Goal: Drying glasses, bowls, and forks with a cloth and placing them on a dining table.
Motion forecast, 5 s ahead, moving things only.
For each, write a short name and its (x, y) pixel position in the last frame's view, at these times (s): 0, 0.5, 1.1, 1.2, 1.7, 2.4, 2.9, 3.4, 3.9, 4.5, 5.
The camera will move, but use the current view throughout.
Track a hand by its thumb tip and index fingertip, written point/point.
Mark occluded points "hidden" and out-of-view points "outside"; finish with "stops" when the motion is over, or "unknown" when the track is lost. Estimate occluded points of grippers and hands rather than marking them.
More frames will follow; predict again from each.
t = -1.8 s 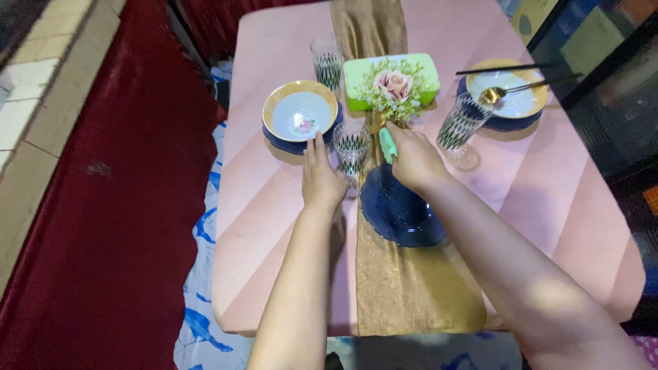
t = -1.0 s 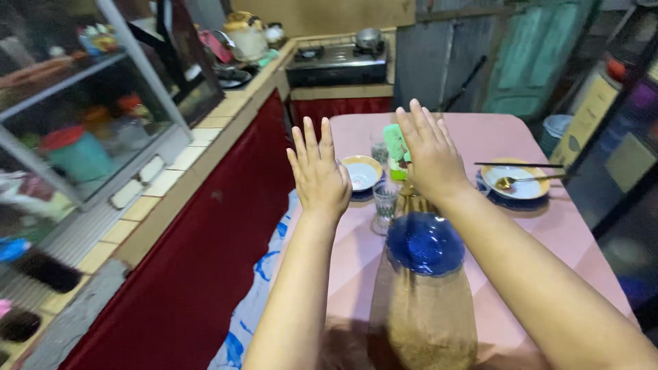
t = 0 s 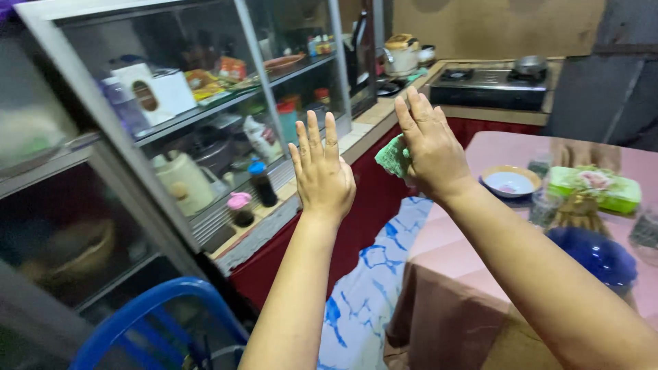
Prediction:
green and pink cloth: (393, 157) (306, 182) (228, 252) (216, 260) (198, 308) (258, 368) outside outside outside outside outside
left hand: (338, 160)/(328, 114) (252, 197)/(225, 150) (153, 294)/(104, 252) (141, 304)/(88, 261) (156, 329)/(117, 294) outside/(200, 367) outside outside outside outside outside
right hand: (407, 141)/(398, 99) (314, 157)/(296, 119) (236, 220)/(202, 188) (231, 226)/(187, 196) (216, 279)/(177, 250) (252, 355)/(255, 336) outside/(265, 358) outside/(270, 364) outside/(279, 367) outside outside

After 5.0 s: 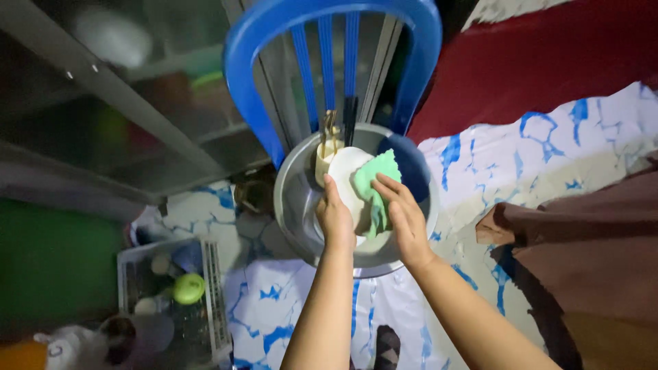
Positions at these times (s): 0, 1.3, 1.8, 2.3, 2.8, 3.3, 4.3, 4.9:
green and pink cloth: (376, 182) outside hidden hidden hidden outside outside outside
left hand: (324, 177)/(343, 174) outside outside outside outside outside outside outside
right hand: (389, 206)/(376, 184) outside unknown

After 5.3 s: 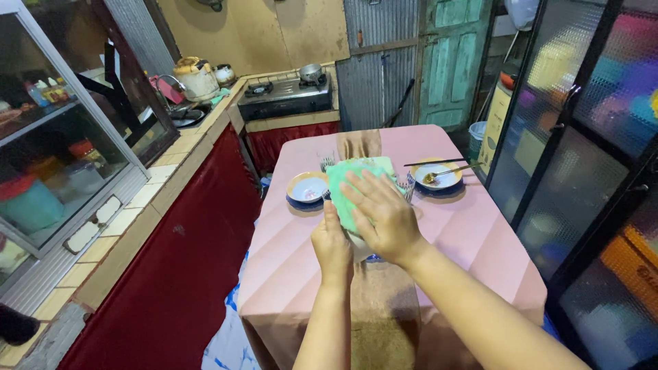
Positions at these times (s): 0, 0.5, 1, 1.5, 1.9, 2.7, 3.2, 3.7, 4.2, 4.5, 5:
green and pink cloth: (351, 188) (388, 198) (395, 184) (397, 178) (358, 173) (360, 193) (363, 195) (354, 175) (391, 188) (387, 190) (401, 209)
white floral bowl with yellow rim: (358, 218) (352, 204) (358, 203) (360, 197) (363, 211) (336, 201) (337, 201) (360, 210) (354, 197) (352, 195) (353, 190)
left hand: (326, 205)/(351, 205) (303, 209)/(327, 194) (302, 206)/(327, 190) (305, 200)/(334, 184) (325, 200)/(348, 194) (291, 208)/(316, 190) (291, 206)/(315, 187) (322, 196)/(346, 192) (304, 201)/(330, 188) (300, 200)/(326, 183) (300, 202)/(324, 181)
right hand: (356, 212)/(343, 185) (398, 195)/(392, 174) (409, 173)/(391, 157) (406, 173)/(394, 152) (365, 186)/(361, 158) (376, 216)/(359, 193) (381, 218)/(360, 195) (355, 193)/(348, 169) (398, 179)/(384, 160) (394, 175)/(383, 155) (414, 183)/(392, 188)

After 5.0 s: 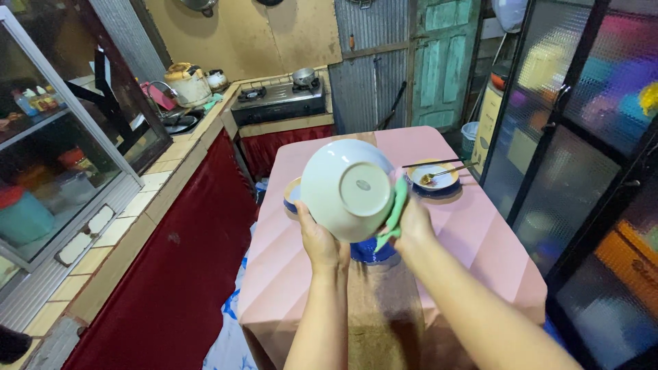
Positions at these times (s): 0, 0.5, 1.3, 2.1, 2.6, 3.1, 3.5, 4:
green and pink cloth: (395, 209) (405, 189) (386, 189) (391, 190) (387, 184) (386, 198) (383, 190) (375, 189)
white floral bowl with yellow rim: (347, 191) (379, 212) (359, 200) (357, 199) (363, 207) (348, 197) (354, 198) (361, 206)
left hand: (295, 204)/(318, 183) (338, 199)/(355, 209) (318, 200)/(340, 197) (313, 198)/(337, 189) (321, 204)/(343, 195) (300, 207)/(321, 189) (304, 204)/(326, 188) (316, 200)/(338, 190)
right hand: (407, 183)/(386, 188) (394, 162)/(388, 173) (388, 182)/(386, 168) (397, 177)/(387, 172) (394, 168)/(390, 173) (395, 192)/(392, 178) (396, 174)/(391, 158) (365, 188)/(371, 153)

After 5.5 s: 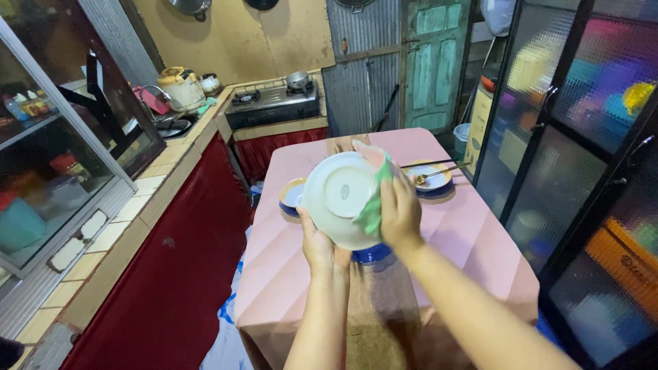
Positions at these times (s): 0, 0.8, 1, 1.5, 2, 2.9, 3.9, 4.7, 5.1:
green and pink cloth: (375, 192) (379, 189) (366, 188) (372, 189) (376, 182) (342, 190) (384, 174) (413, 202) (399, 206)
white floral bowl with yellow rim: (345, 200) (352, 205) (351, 209) (356, 209) (353, 204) (353, 217) (346, 191) (371, 200) (358, 187)
left hand: (298, 208)/(321, 190) (305, 210)/(326, 194) (305, 208)/(326, 195) (311, 206)/(332, 194) (305, 199)/(327, 188) (305, 202)/(333, 197) (296, 197)/(322, 183) (397, 223)/(376, 230) (343, 207)/(333, 192)
right hand: (387, 183)/(381, 169) (381, 168)/(373, 164) (362, 177)/(367, 150) (363, 180)/(382, 142) (379, 168)/(369, 154) (341, 196)/(334, 175) (395, 176)/(383, 170) (405, 187)/(389, 181) (392, 197)/(387, 182)

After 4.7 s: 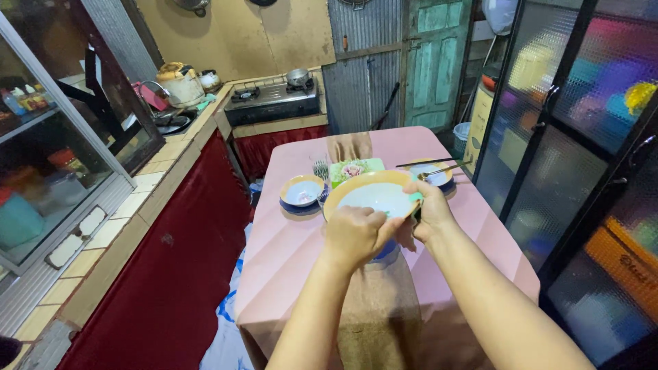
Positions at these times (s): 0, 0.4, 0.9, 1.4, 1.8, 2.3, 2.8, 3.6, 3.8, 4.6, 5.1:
green and pink cloth: (413, 201) (399, 205) (359, 212) (364, 211) (362, 211) (368, 208) (358, 213) (373, 185) (375, 185) (394, 211) (388, 205)
white floral bowl with yellow rim: (372, 199) (358, 186) (347, 189) (348, 197) (354, 190) (348, 201) (352, 195) (355, 204) (354, 204) (363, 216) (362, 187)
left hand: (399, 222)/(377, 229) (344, 206)/(333, 191) (308, 196)/(317, 179) (312, 184)/(333, 191) (329, 192)/(327, 181) (308, 184)/(323, 180) (318, 198)/(319, 181) (323, 201)/(330, 185) (321, 204)/(326, 186) (326, 196)/(338, 189) (328, 202)/(328, 180)
right hand: (406, 186)/(390, 180) (392, 196)/(387, 181) (360, 255)/(342, 223) (381, 237)/(352, 224) (363, 234)/(347, 222) (392, 238)/(359, 222) (359, 256)/(351, 224) (368, 220)/(365, 188) (373, 197)/(392, 164) (383, 202)/(380, 197) (386, 191)/(384, 185)

